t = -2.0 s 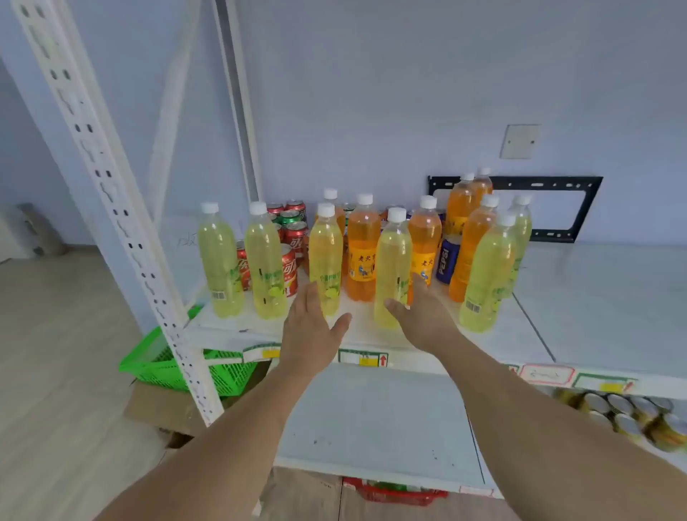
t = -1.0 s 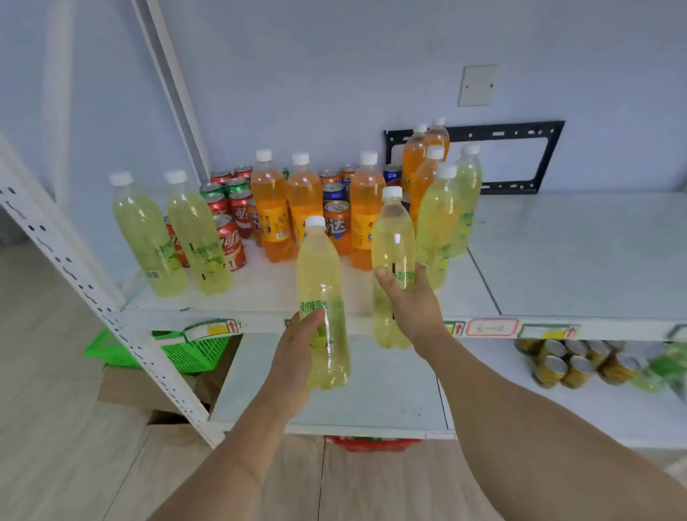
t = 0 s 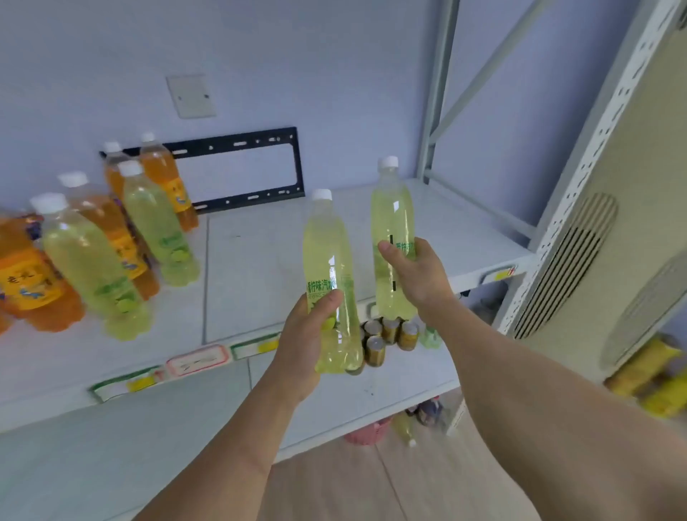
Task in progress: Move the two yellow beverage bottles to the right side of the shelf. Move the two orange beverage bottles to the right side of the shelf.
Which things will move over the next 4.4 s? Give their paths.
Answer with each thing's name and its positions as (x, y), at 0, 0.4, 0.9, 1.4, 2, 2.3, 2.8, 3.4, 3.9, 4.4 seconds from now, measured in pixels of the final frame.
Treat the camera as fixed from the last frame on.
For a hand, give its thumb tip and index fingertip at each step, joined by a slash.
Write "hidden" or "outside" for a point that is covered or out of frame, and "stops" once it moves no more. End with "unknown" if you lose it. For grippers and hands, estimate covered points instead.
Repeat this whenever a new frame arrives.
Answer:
yellow lemon soda bottle: (331, 284) (407, 214) (410, 177) (407, 170) (409, 171) stops
yellow lemon soda bottle: (394, 241) (446, 192) (437, 167) stops
left hand: (343, 294)/(345, 289) (418, 218)/(412, 223) (422, 180)/(413, 191) (423, 180)/(404, 183) (424, 190)/(405, 180) (411, 206)/(384, 196) (331, 303)/(330, 306) (36, 438)/(21, 453) outside outside
right hand: (382, 240)/(393, 245) (437, 192)/(444, 194) (429, 172)/(436, 164) (430, 182)/(434, 171) (442, 217)/(443, 225) (441, 223)/(441, 229) (375, 282)/(363, 280) (122, 376)/(116, 369) outside outside

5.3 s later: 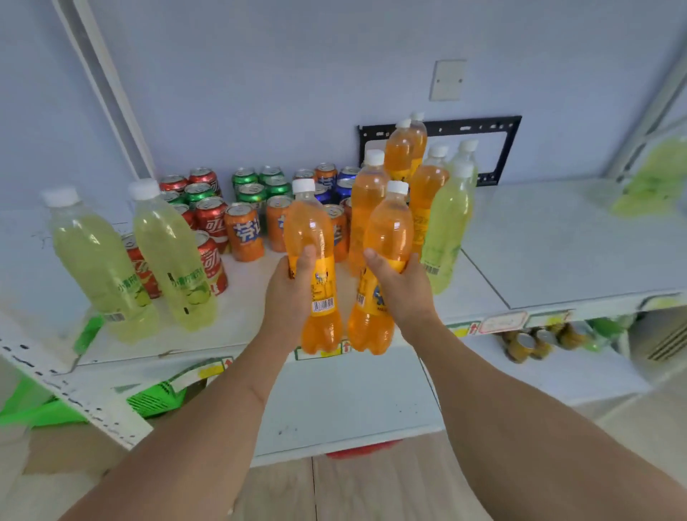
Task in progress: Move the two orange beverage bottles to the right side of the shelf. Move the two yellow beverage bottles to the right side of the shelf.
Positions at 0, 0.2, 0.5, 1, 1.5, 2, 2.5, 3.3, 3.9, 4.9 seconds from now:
orange soda bottle: (312, 269) (399, 323) (569, 383) (654, 287) (648, 216) (628, 191) (610, 183) (584, 178) stops
orange soda bottle: (382, 270) (464, 300) (620, 330) (674, 254) (646, 192) (620, 169) (606, 175) stops
yellow lemon soda bottle: (466, 172) (466, 172) (466, 172) (466, 172) (466, 172) (466, 172) (466, 172) (466, 172) (466, 172) (461, 195)
left hand: (310, 244)/(320, 252) (402, 291)/(403, 298) (590, 346)/(568, 351) (675, 249)/(657, 268) (666, 185)/(634, 209) (630, 165)/(604, 189) (619, 175)/(590, 179) (593, 186)/(549, 183) (571, 281)/(547, 282) (475, 226)/(427, 216)
right hand: (366, 249)/(382, 246) (457, 278)/(460, 277) (618, 308)/(606, 309) (671, 230)/(662, 236) (639, 180)/(638, 180) (608, 166)/(609, 162) (599, 199)/(595, 192) (613, 233)/(603, 229) (595, 275)/(577, 268) (463, 196)/(462, 185)

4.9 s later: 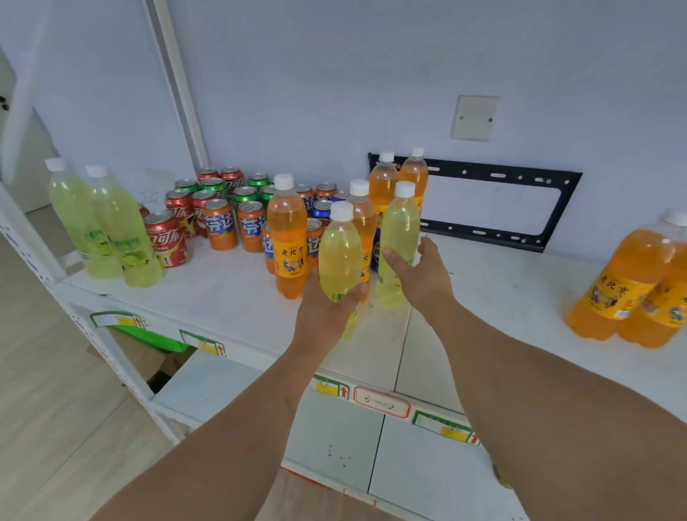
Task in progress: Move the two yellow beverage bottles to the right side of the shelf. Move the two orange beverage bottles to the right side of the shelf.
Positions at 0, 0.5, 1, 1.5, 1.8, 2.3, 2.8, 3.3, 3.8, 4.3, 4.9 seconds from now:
yellow lemon soda bottle: (340, 269) (350, 275) (414, 333) (679, 433) outside outside outside outside outside outside outside
yellow lemon soda bottle: (398, 245) (395, 243) (470, 285) outside outside outside outside outside stops
left hand: (368, 280)/(335, 255) (376, 280)/(346, 263) (430, 317)/(428, 320) outside outside outside outside outside outside outside (510, 443)/(477, 415)
right hand: (384, 245)/(417, 235) (381, 251)/(398, 240) (465, 277)/(470, 283) outside outside outside outside outside outside outside (574, 441)/(553, 418)

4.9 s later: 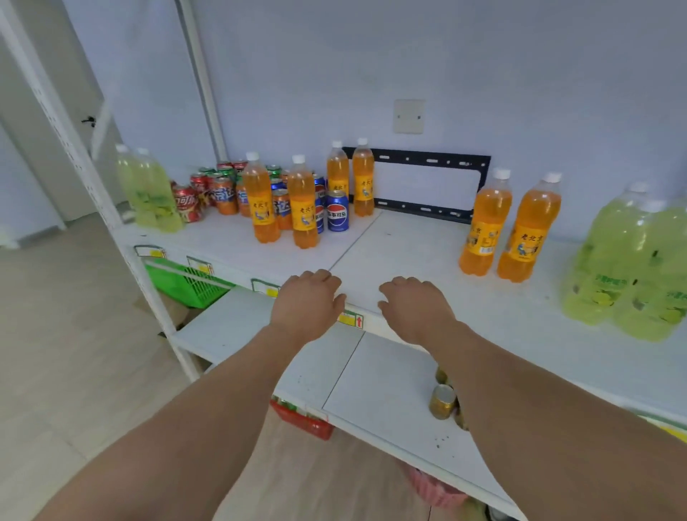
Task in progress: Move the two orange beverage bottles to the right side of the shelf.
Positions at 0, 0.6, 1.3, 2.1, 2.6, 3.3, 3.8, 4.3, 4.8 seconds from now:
orange soda bottle: (260, 199) (260, 199) (263, 198) (324, 239) (437, 264) (460, 260) (475, 248) (479, 241) (478, 243)
orange soda bottle: (303, 203) (303, 203) (305, 204) (376, 233) (508, 259) (532, 247) stops
left hand: (341, 291)/(334, 284) (261, 239)/(254, 225) (271, 201)/(261, 196) (323, 216)/(335, 227) (442, 238)/(449, 252) (471, 241)/(462, 250) (494, 244)/(475, 235) (497, 249)/(479, 232) (452, 268)/(438, 252)
right hand: (384, 296)/(386, 292) (280, 234)/(296, 221) (290, 210)/(311, 200) (367, 216)/(393, 231) (488, 247)/(513, 255) (508, 251)/(539, 244) (524, 303)/(537, 299) (509, 320)/(513, 330) (483, 315)/(487, 313)

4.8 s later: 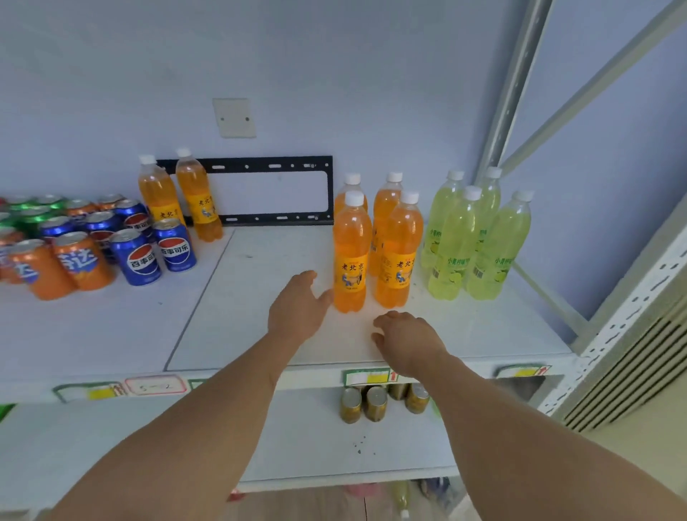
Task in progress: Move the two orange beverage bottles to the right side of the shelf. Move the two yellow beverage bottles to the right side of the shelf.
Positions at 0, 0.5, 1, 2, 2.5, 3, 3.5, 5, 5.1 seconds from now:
yellow lemon soda bottle: outside outside outside outside outside outside (184, 395) (480, 310) (479, 310)
yellow lemon soda bottle: outside outside outside outside outside (54, 347) (291, 377) (524, 268) (523, 268)
left hand: (333, 287)/(312, 271) (153, 420)/(143, 420) outside outside outside outside (157, 359)/(223, 362) (506, 312)/(465, 297) (504, 312)/(464, 299)
right hand: (375, 329)/(376, 321) (237, 399)/(239, 387) outside outside outside (0, 328)/(81, 332) (249, 353)/(303, 361) (513, 280)/(513, 260) (514, 282)/(512, 260)

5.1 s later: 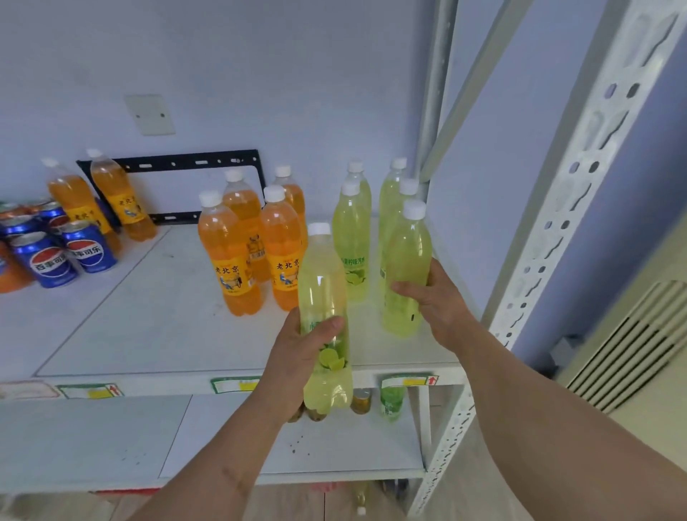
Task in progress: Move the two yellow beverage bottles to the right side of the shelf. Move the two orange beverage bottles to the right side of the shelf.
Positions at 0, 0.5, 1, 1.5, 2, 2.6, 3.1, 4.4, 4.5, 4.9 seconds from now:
yellow lemon soda bottle: (324, 318) (338, 293) (349, 276) (348, 275) (348, 275) hidden hidden hidden hidden hidden
orange soda bottle: (77, 202) (77, 202) (77, 202) (77, 202) (77, 202) (77, 202) (77, 202) (97, 167) (97, 166) (90, 239)
orange soda bottle: (121, 196) (121, 196) (121, 196) (121, 196) (121, 196) (121, 196) (121, 196) (163, 183) (165, 183) (155, 212)
left hand: (343, 322)/(330, 304) (361, 304)/(346, 281) (367, 296)/(349, 270) (323, 340)/(315, 314) (100, 411)/(96, 406) outside (9, 239)/(0, 224) (95, 154)/(99, 151) (94, 151)/(100, 150) (79, 205)/(102, 212)
right hand: (389, 285)/(403, 259) (415, 342)/(427, 327) (425, 362)/(423, 365) (383, 366)/(392, 363) (178, 398)/(193, 384) (3, 322)/(30, 305) (66, 225)/(88, 224) (145, 157)/(184, 172) (147, 154)/(184, 172) (128, 182)/(172, 201)

